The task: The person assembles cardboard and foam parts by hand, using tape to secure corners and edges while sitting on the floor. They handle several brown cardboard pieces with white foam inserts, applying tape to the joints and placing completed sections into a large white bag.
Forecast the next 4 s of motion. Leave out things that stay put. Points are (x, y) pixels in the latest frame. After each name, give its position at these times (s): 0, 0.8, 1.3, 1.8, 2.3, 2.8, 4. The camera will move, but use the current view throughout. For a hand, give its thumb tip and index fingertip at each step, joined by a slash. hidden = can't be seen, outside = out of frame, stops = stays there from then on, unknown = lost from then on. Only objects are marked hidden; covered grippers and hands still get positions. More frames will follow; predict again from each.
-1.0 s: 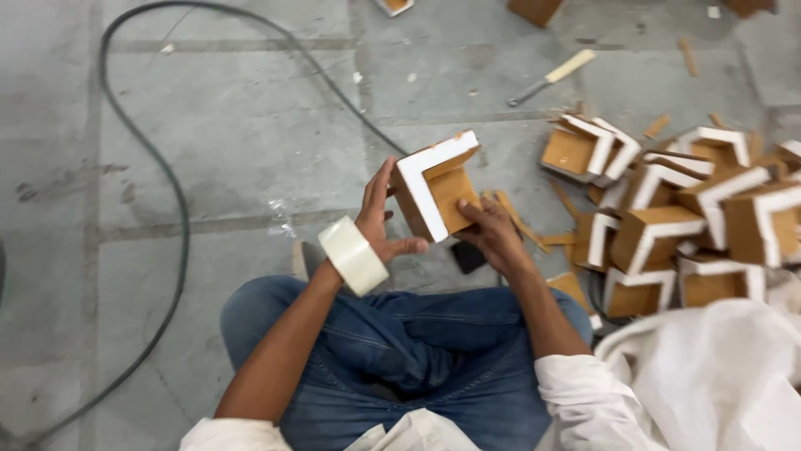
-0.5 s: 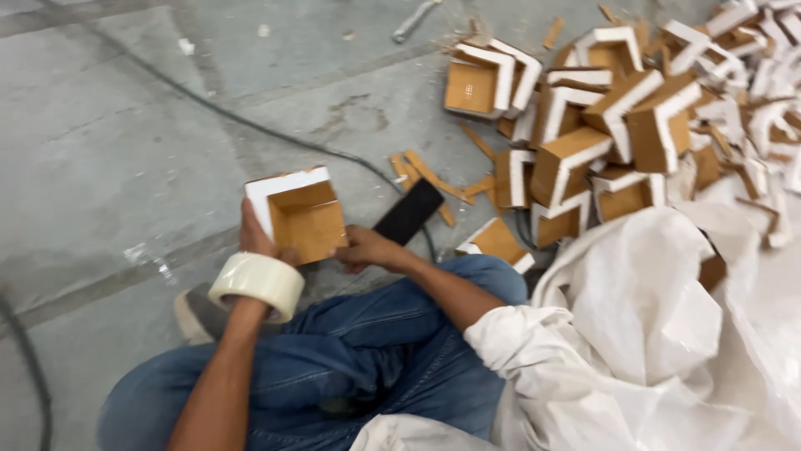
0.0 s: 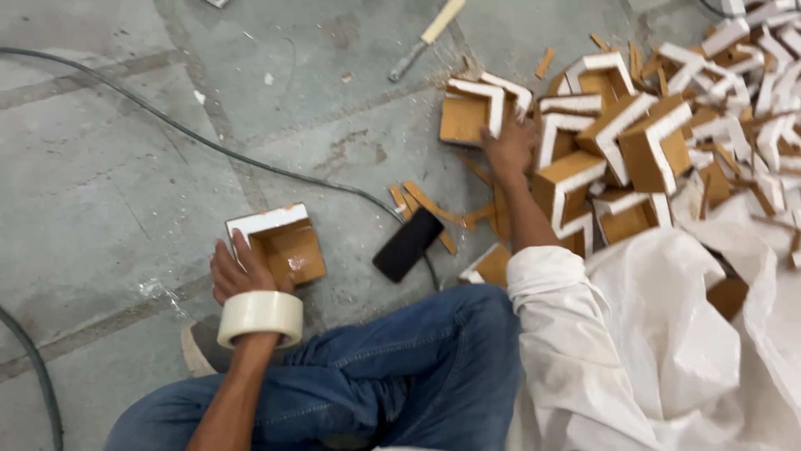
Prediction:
cardboard corner piece with white foam lining: (279, 244) (270, 244) (229, 259) (229, 259) (229, 259) (262, 245) (267, 266)
taped cardboard corner piece with white foam lining: (511, 100) (345, 130) (326, 133) (251, 272) (257, 326) (251, 280) (268, 265)
left hand: (291, 279)/(233, 234) (292, 262)/(236, 225) (308, 258)/(272, 222) (267, 284)/(248, 232) (269, 274)/(280, 233) (268, 272)/(255, 253) (266, 280)/(240, 244)
right hand: (477, 134)/(508, 123) (377, 145)/(371, 155) (366, 158)/(355, 180) (323, 242)/(314, 270) (336, 244)/(323, 192) (295, 234)/(301, 198) (294, 229)/(298, 173)

